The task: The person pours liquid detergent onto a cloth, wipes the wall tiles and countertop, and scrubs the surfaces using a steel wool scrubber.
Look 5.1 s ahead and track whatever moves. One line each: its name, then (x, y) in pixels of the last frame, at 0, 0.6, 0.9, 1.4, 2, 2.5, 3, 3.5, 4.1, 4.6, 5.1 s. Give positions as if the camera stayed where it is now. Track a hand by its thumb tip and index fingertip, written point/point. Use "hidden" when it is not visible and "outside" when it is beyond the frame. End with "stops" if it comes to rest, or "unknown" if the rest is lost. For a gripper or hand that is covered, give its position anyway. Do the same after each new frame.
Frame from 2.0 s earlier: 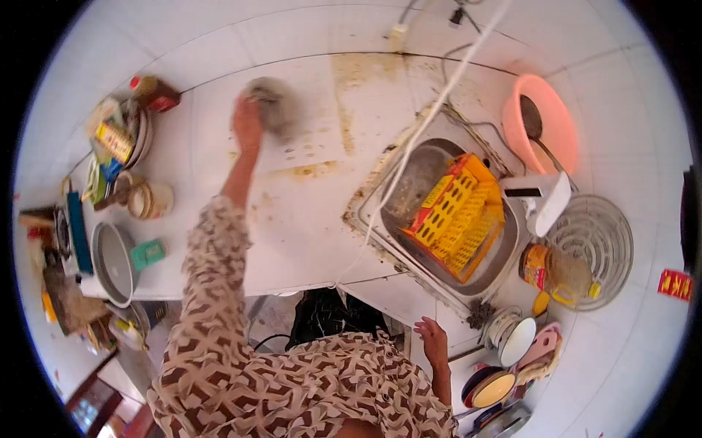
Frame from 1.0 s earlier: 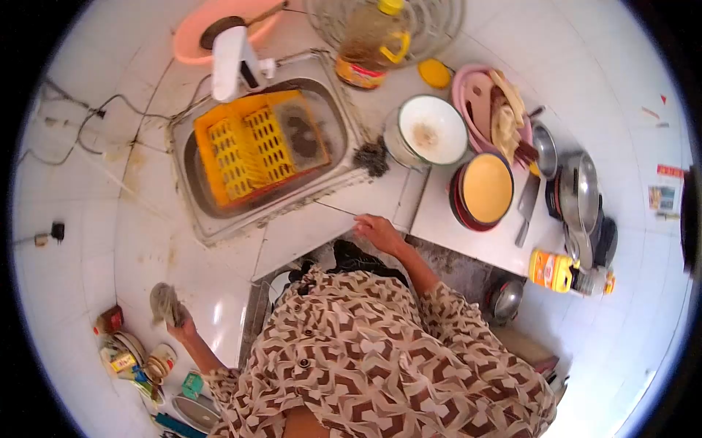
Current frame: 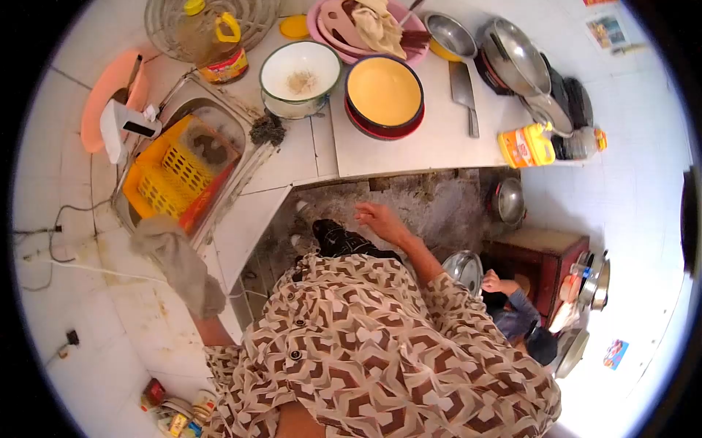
grey-brown cleaning cloth: (179, 263) (323, 206) (454, 174) (530, 145) (521, 142) (515, 145) (518, 147) (523, 144) (500, 153) (477, 145) (323, 34)
left hand: (163, 245)/(168, 230) (308, 195)/(318, 187) (447, 165)/(447, 162) (528, 126)/(535, 131) (517, 125)/(521, 129) (511, 129)/(514, 134) (515, 128)/(517, 132) (516, 124)/(525, 126) (497, 137)/(501, 126) (397, 157)/(390, 144) (261, 227)/(242, 240)
right hand: (360, 216)/(357, 210) (467, 187)/(462, 182) (565, 155)/(563, 150) (553, 109)/(541, 108) (545, 112)/(535, 113) (540, 111)/(532, 112) (541, 109)/(533, 111) (552, 130)/(540, 121) (517, 139)/(494, 136) (503, 123)/(475, 128) outside/(306, 5)

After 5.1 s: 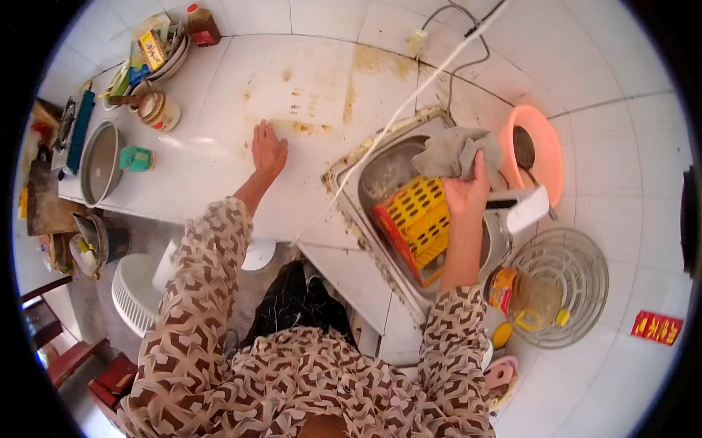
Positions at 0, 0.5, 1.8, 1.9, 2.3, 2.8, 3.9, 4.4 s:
grey-brown cleaning cloth: (455, 154) (374, 73) (324, 88) (315, 129) (368, 64) (382, 87) (272, 134) (305, 146)
left hand: (282, 140)/(270, 124) (296, 134)/(283, 110) (297, 135)/(284, 110) (293, 137)/(283, 112) (292, 131)/(283, 110) (246, 146)/(240, 124) (238, 153)/(239, 132) (241, 142)/(237, 125)
right hand: (481, 153)/(472, 140) (352, 84)/(361, 77) (324, 108)/(323, 104) (328, 149)/(323, 142) (361, 82)/(361, 68) (378, 108)/(383, 94) (290, 157)/(281, 149) (309, 177)/(306, 163)

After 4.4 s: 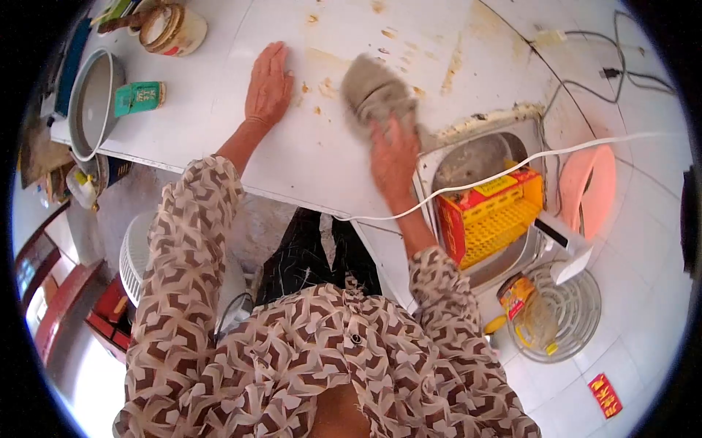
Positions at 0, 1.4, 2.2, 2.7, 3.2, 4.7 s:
grey-brown cleaning cloth: (378, 96) (514, 82) (498, 98) (501, 96) (498, 36) (486, 4)
left hand: (287, 73)/(285, 49) (322, 71)/(306, 42) (332, 68)/(320, 36) (332, 68)/(319, 36) (339, 65)/(325, 33) (339, 64)/(323, 29)
right hand: (376, 138)/(375, 119) (504, 103)/(516, 91) (485, 123)/(503, 105) (493, 117)/(507, 104) (480, 38)/(491, 27) (497, 10)/(503, 9)

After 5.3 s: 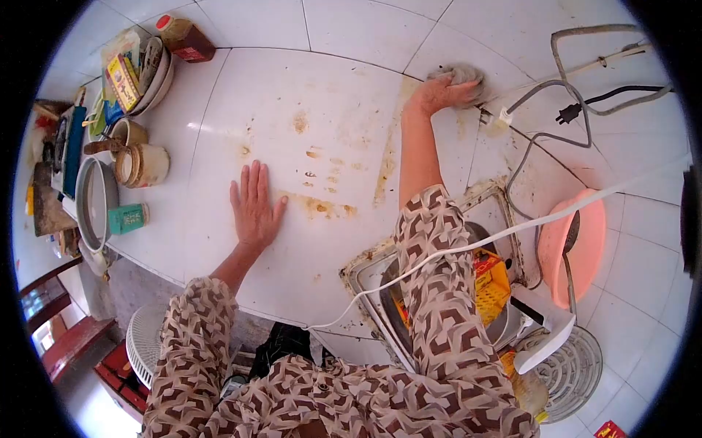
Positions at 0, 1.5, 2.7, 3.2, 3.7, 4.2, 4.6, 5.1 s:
grey-brown cleaning cloth: (460, 84) outside hidden hidden hidden (451, 100) (585, 246) hidden
right hand: (452, 76)/(478, 79) outside unknown

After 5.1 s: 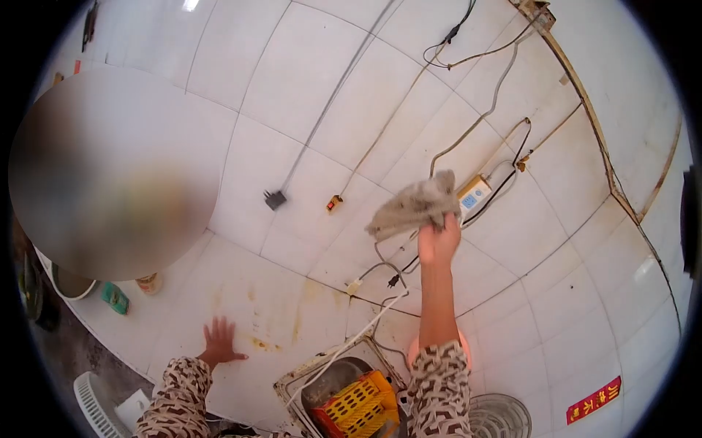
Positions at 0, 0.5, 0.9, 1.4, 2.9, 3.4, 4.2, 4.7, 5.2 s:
grey-brown cleaning cloth: (415, 206) (390, 158) (484, 57) (396, 153) (385, 161) (366, 199) (341, 225) (355, 202) (309, 255)
right hand: (443, 210)/(447, 193) (395, 162)/(398, 135) (485, 49)/(489, 41) (404, 150)/(412, 129) (388, 163)/(395, 138) (367, 202)/(372, 182) (343, 230)/(344, 211) (356, 206)/(364, 187) (316, 257)/(316, 243)

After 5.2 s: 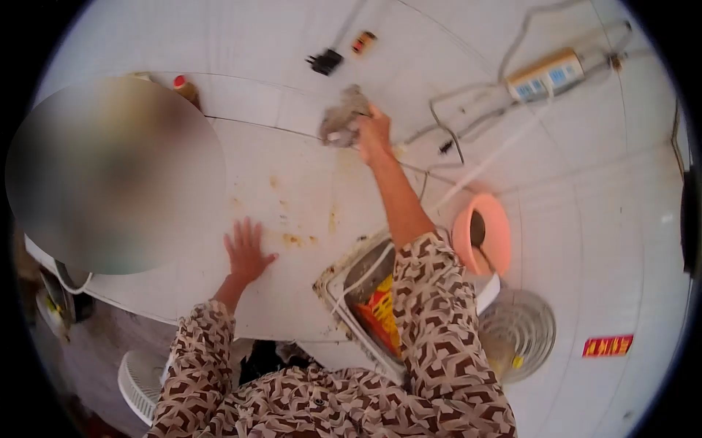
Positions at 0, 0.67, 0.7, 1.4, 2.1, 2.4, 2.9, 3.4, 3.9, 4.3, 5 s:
grey-brown cleaning cloth: (344, 118) (322, 201) (330, 194) (418, 66) (406, 55) (393, 81) (420, 59) (416, 60) (378, 76) (404, 68) (427, 92)
left hand: (275, 255)/(257, 223) (361, 198)/(350, 189) (365, 191)/(354, 184) (413, 53)/(423, 44) (405, 38)/(420, 32) (396, 65)/(410, 61) (419, 41)/(434, 35) (417, 43)/(433, 37) (376, 56)/(394, 49) (402, 49)/(418, 39) (425, 81)/(439, 67)
right hand: (355, 121)/(353, 102) (435, 255)/(430, 250) (438, 254)/(436, 250) (410, 243)/(429, 236) stops

